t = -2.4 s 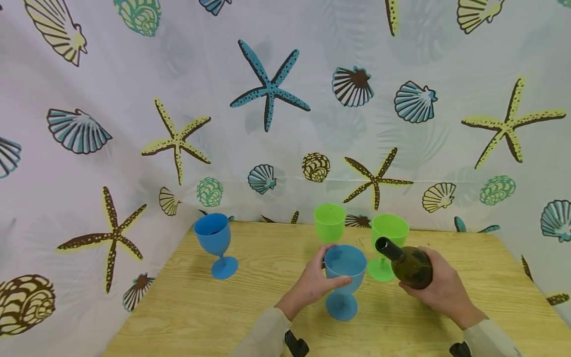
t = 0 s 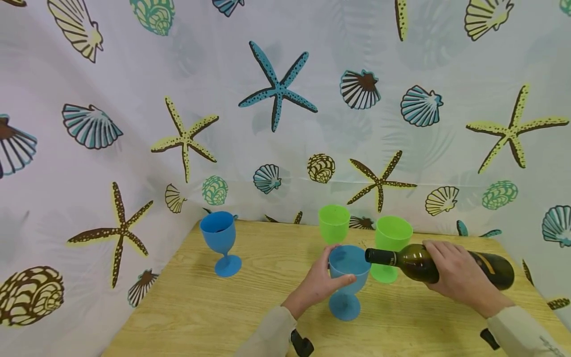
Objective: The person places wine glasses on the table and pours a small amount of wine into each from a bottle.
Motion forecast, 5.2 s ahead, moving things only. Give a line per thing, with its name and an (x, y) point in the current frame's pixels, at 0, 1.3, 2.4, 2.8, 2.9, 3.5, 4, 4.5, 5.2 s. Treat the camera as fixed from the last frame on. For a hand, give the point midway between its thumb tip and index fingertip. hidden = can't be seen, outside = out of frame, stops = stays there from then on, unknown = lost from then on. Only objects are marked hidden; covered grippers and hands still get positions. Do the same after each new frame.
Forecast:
dark green wine bottle: (441, 265) (445, 257) stops

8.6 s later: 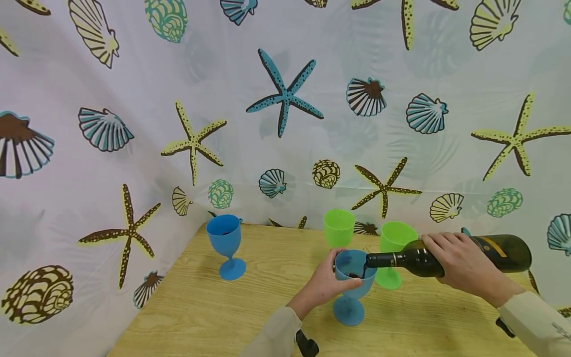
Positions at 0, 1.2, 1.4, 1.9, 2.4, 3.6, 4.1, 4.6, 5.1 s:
dark green wine bottle: (449, 257) (448, 257) (448, 257) (447, 257) (447, 257) (445, 262) (436, 274) (432, 279) (443, 284)

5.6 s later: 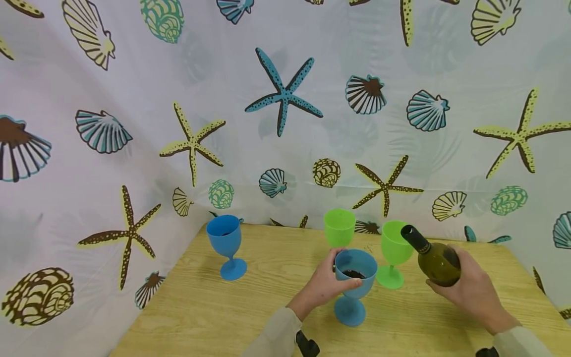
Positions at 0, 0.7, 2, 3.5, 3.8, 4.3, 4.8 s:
light blue plastic goblet: (353, 285) hidden (353, 285) (300, 250) (295, 245) (290, 239) (289, 237)
right hand: (408, 256) (409, 247) (413, 244) stops

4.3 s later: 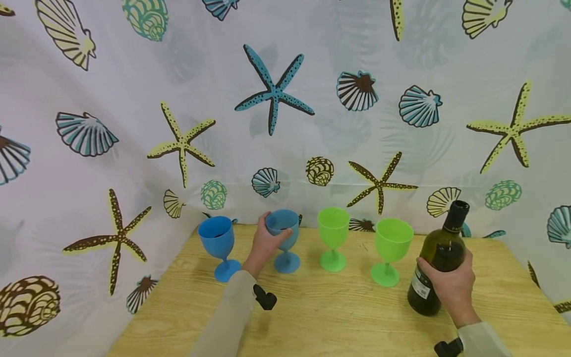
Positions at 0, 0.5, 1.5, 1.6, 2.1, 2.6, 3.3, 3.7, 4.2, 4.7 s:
green plastic goblet: (334, 237) (334, 237) (334, 237) (334, 237) (334, 237) (334, 237) (334, 238) (335, 241) (338, 248) (339, 255)
left hand: (265, 216) (264, 212) (270, 202) (278, 202) (309, 214) (312, 213) (315, 213) (315, 216) (316, 222) (318, 229)

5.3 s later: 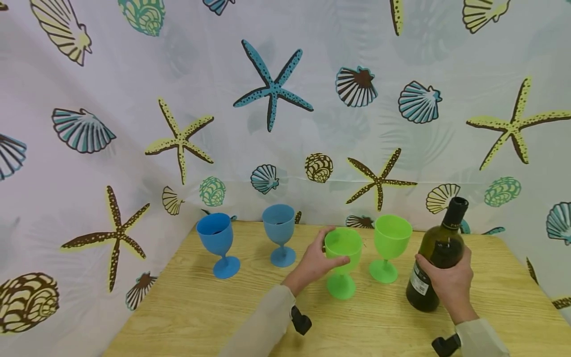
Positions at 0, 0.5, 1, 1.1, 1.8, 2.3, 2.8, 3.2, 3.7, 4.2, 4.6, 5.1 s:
dark green wine bottle: (437, 260) (437, 259) (436, 260) (435, 260) (425, 262) (425, 264) (428, 268) (430, 266) (433, 264) (434, 262) (438, 260) (439, 257)
right hand: (406, 239) (406, 239) (406, 240) (405, 240) (393, 247) (388, 250) (388, 254) (387, 251) (384, 250) (387, 249) stops

